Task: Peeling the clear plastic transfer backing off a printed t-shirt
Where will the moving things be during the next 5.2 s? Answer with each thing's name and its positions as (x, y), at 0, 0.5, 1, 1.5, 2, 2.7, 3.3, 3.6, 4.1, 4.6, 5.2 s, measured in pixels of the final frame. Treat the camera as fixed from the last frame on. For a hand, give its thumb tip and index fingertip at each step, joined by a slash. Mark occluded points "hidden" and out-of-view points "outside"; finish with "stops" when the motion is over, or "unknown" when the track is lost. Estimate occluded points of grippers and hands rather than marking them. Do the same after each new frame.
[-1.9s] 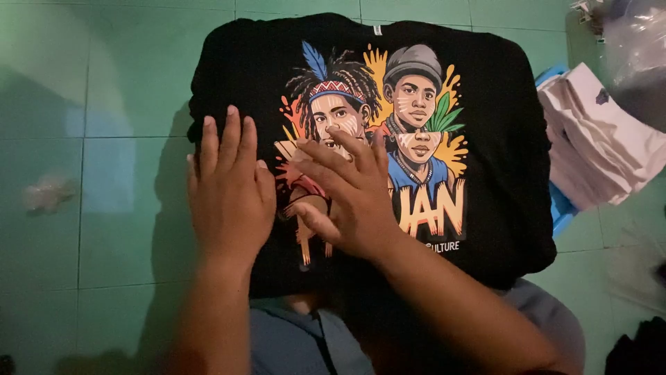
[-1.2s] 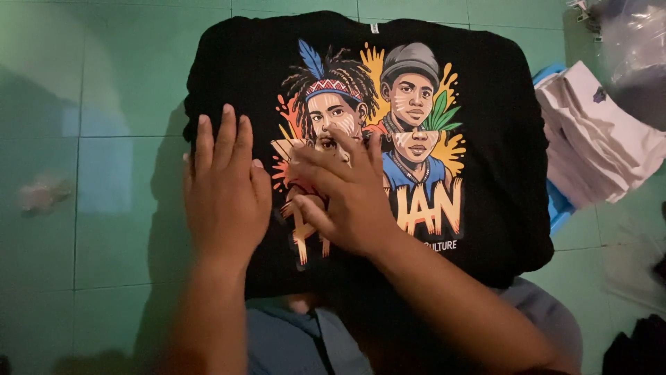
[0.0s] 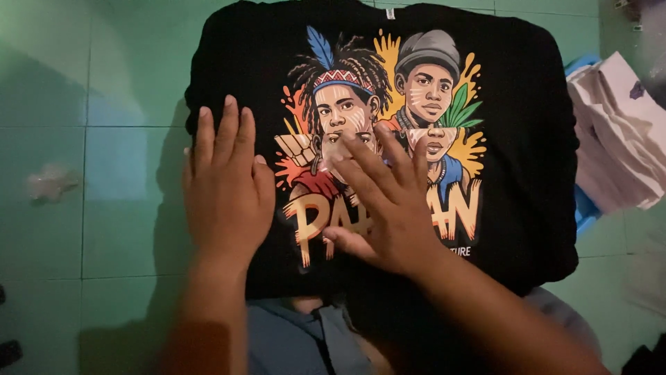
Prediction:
clear plastic transfer film: (335, 154) (338, 156) (347, 157) (362, 147) (363, 162) (376, 164) (373, 164) (379, 160) (386, 153) (385, 157) (380, 160)
left hand: (259, 162)/(245, 112) (257, 162)/(244, 113) (260, 165)/(246, 114) (337, 189)/(328, 137) (336, 191)/(319, 135) stops
right hand: (318, 229)/(333, 159) (322, 223)/(338, 160) (336, 221)/(342, 165) (354, 214)/(361, 154) (348, 217)/(354, 164) (367, 208)/(369, 168) (364, 215)/(369, 168) (366, 212)/(372, 166) (370, 218)/(383, 156) (371, 223)/(379, 159) (369, 219)/(388, 151)

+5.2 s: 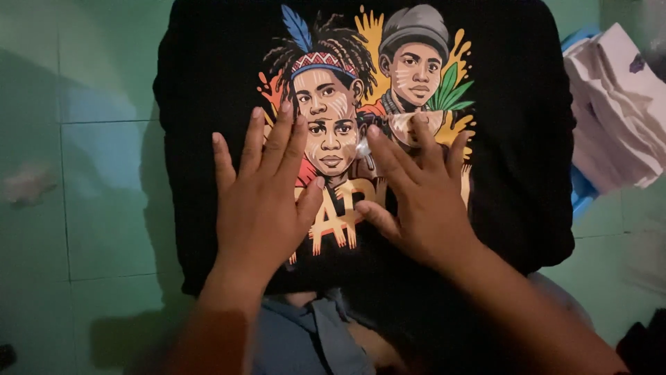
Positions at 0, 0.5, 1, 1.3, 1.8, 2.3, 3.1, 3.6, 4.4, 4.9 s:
clear plastic transfer film: (365, 144) (376, 137) (379, 135) (379, 131) (382, 138) (410, 128) (400, 129) (420, 124) (433, 125) (443, 130)
right hand: (355, 207)/(374, 133) (355, 210)/(373, 137) (351, 213)/(366, 145) (352, 211)/(369, 141) (363, 198)/(416, 115) (384, 197)/(403, 136) (373, 201)/(391, 141) (395, 189)/(416, 129) (412, 193)/(429, 131) (418, 197)/(437, 136)

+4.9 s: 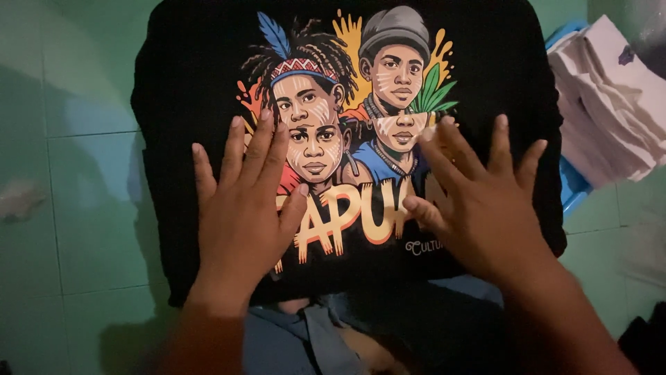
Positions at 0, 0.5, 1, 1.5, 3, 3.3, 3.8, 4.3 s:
clear plastic transfer film: (430, 131) (439, 129) (441, 126) (463, 106) (271, 171) (275, 170) (274, 179) (283, 160)
left hand: (301, 190)/(280, 126) (302, 190)/(279, 127) (300, 190)/(278, 128) (247, 166)/(232, 113) (224, 167)/(208, 114) stops
right hand: (406, 202)/(425, 137) (413, 192)/(432, 135) (416, 185)/(437, 133) (444, 165)/(460, 121) (263, 244)/(263, 182) (273, 244)/(269, 182) (277, 251)/(278, 166) (275, 243)/(277, 168)

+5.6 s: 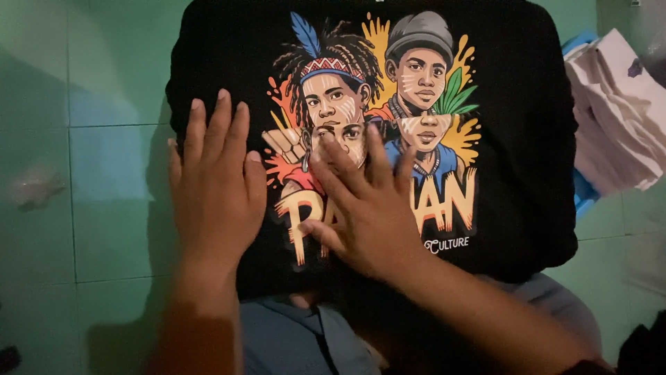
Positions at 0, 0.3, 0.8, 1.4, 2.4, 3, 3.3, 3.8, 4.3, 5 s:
clear plastic transfer film: (321, 148) (332, 149) (337, 148) (339, 155) (374, 151) (353, 157) (348, 159) (358, 154) (365, 151) (372, 149)
left hand: (252, 157)/(241, 109) (274, 156)/(242, 105) (273, 157)/(240, 106) (275, 158)/(242, 106) (267, 157)/(237, 106) stops
right hand: (301, 224)/(315, 157) (317, 222)/(337, 139) (330, 226)/(352, 139) (324, 225)/(335, 158) (335, 225)/(369, 158) (345, 219)/(369, 144) (338, 217)/(348, 154) (346, 221)/(355, 154) (356, 206)/(362, 152) (366, 206)/(376, 147)

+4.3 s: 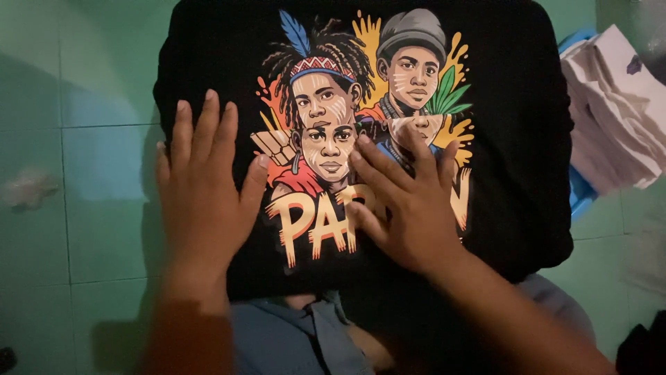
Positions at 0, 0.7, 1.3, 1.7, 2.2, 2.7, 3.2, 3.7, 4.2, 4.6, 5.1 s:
clear plastic transfer film: (358, 152) (365, 150) (363, 152) (381, 145) (367, 140) (355, 142) (368, 153) (370, 151) (380, 143) (378, 143) (389, 148)
left hand: (261, 160)/(229, 109) (259, 158)/(227, 107) (259, 160)/(227, 107) (256, 158)/(225, 106) (255, 155)/(219, 100) (249, 151)/(218, 101) (242, 154)/(210, 103) (243, 150)/(213, 102) (240, 147)/(213, 99) (259, 147)/(212, 95) (260, 142)/(208, 89)
right hand: (350, 208)/(355, 153) (360, 207)/(368, 147) (349, 214)/(369, 139) (363, 206)/(383, 144) (348, 206)/(378, 125) (339, 207)/(347, 144) (345, 219)/(356, 153) (344, 215)/(357, 149) (350, 204)/(370, 141) (350, 209)/(366, 143) (349, 214)/(378, 141)

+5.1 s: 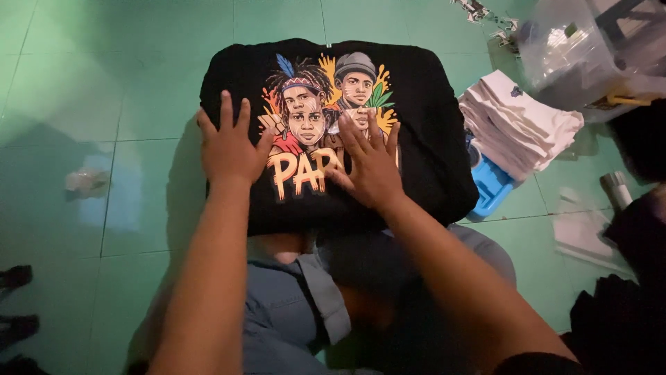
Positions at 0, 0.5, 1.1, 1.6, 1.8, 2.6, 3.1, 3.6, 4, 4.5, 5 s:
clear plastic transfer film: (344, 124) (335, 131) (341, 124) (356, 114) (345, 123) (360, 122) (367, 120) (393, 109) (397, 115) (387, 127) (382, 127)
left hand: (271, 130)/(244, 104) (271, 129)/(244, 104) (268, 130)/(244, 101) (264, 129)/(243, 101) (264, 129)/(244, 101) (264, 129)/(245, 101) (265, 130)/(246, 103) (265, 130)/(245, 103) (265, 131)/(245, 103) (262, 131)/(244, 102) (241, 127)/(235, 99)
right hand: (325, 171)/(338, 121) (322, 174)/(328, 132) (324, 168)/(335, 121) (334, 156)/(362, 106) (329, 158)/(339, 125) (341, 155)/(356, 123) (348, 153)/(362, 121) (359, 148)/(390, 108) (363, 149)/(394, 112) (367, 154)/(382, 131) (356, 162)/(375, 128)

